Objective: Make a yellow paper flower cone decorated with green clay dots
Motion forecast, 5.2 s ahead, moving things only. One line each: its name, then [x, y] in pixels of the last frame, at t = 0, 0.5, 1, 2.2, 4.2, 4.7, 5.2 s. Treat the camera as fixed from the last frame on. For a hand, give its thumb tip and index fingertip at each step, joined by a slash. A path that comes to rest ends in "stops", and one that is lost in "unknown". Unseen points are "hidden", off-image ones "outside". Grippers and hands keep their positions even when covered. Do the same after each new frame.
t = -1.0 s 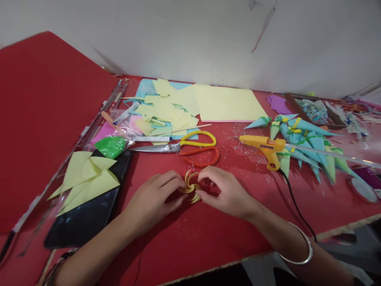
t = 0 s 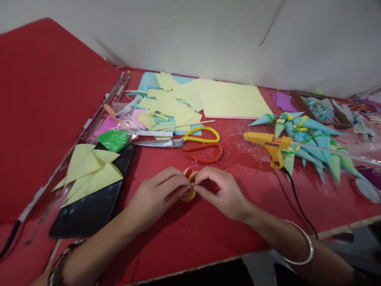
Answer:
yellow swirled paper flower: [190, 186] [190, 186] [191, 186] [190, 183] [194, 178] [195, 179] [195, 185]
left hand: [186, 186]/[188, 190] [187, 185]/[189, 190] [187, 184]/[189, 189] [191, 197]/[188, 195] [175, 219]/[177, 210] [191, 188]/[184, 190] [192, 194]/[188, 191]
right hand: [196, 188]/[195, 188] [195, 187]/[194, 190] [195, 188]/[193, 190] [193, 197]/[188, 184] [203, 177]/[203, 178] [203, 186]/[207, 192] [205, 186]/[206, 192]

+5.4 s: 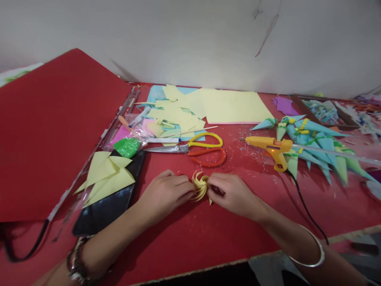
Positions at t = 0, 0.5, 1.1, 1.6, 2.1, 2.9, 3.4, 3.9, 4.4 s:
left hand: [196, 191]/[191, 194] [188, 183]/[187, 185] [184, 177]/[187, 172] [194, 195]/[203, 182] [193, 191]/[195, 188] [195, 189]/[195, 190] [189, 180]/[191, 183] [190, 183]/[192, 186] [191, 187]/[196, 188]
right hand: [209, 189]/[212, 195] [210, 184]/[214, 190] [210, 185]/[211, 187] [209, 188]/[204, 190] [209, 188]/[204, 189] [210, 190]/[208, 193] [220, 186]/[211, 177] [216, 184]/[208, 182] [215, 186]/[208, 189]

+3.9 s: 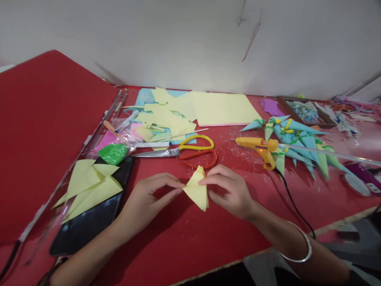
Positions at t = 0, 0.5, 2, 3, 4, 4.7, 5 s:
yellow swirled paper flower: [197, 188] [198, 192] [201, 195] [190, 193] [193, 189] [193, 186] [193, 190]
left hand: [181, 189]/[184, 191] [183, 193]/[188, 194] [184, 197]/[184, 200] [179, 192]/[188, 190] [188, 198]/[188, 195] [183, 194]/[188, 196] [184, 199]/[190, 201]
right hand: [207, 188]/[199, 186] [206, 190]/[199, 193] [202, 192]/[197, 197] [194, 204]/[187, 191] [193, 204]/[188, 188] [199, 195]/[189, 188] [199, 195]/[193, 193]

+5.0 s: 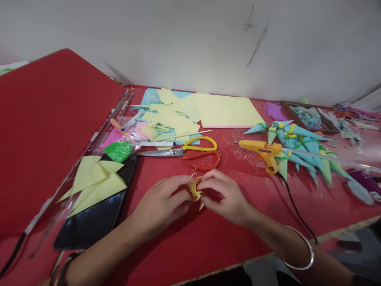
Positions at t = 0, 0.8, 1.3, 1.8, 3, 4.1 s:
yellow swirled paper flower: [196, 190] [197, 198] [196, 201] [196, 199] [195, 198] [198, 192]
left hand: [187, 198]/[192, 201] [194, 201]/[190, 206] [194, 205]/[191, 214] [193, 202]/[194, 206] [192, 201]/[193, 194] [192, 194]/[196, 177]
right hand: [202, 196]/[196, 193] [200, 201]/[201, 208] [199, 205]/[202, 215] [200, 204]/[200, 211] [200, 196]/[196, 201] [201, 195]/[199, 191]

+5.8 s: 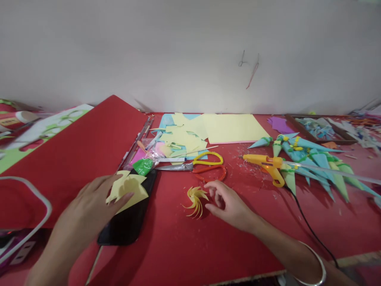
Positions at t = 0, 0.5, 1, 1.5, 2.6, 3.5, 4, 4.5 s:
yellow paper cone: [125, 186] [122, 185] [154, 191] [194, 199] [199, 190] [182, 177] [175, 173] [180, 179]
yellow hot glue gun: [267, 164] [267, 164] [267, 164] [267, 164] [267, 164] [261, 162] [224, 164] [214, 171]
right hand: [208, 207]/[205, 191] [209, 204]/[206, 191] [210, 203]/[206, 191] [209, 217]/[199, 200] [217, 200]/[209, 196] [267, 170]/[266, 166] [219, 180]/[228, 179] [213, 185]/[220, 180]

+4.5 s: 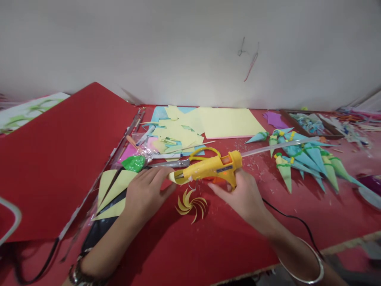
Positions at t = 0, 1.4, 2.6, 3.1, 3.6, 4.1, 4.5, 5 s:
yellow paper cone: [176, 177] [173, 185] [172, 185] [172, 184] stops
left hand: [173, 178]/[173, 175] [168, 181]/[170, 177] [164, 177]/[167, 180] [165, 178]/[168, 181] [165, 179]/[165, 180] [169, 183]/[166, 183] [170, 185]/[169, 185] [172, 185]/[173, 183]
right hand: [211, 183]/[219, 177] [214, 193]/[214, 180] [226, 183]/[224, 180] [231, 179]/[227, 178] [219, 181]/[221, 169] [228, 182]/[222, 171] [230, 181]/[220, 165] [231, 179]/[223, 169]

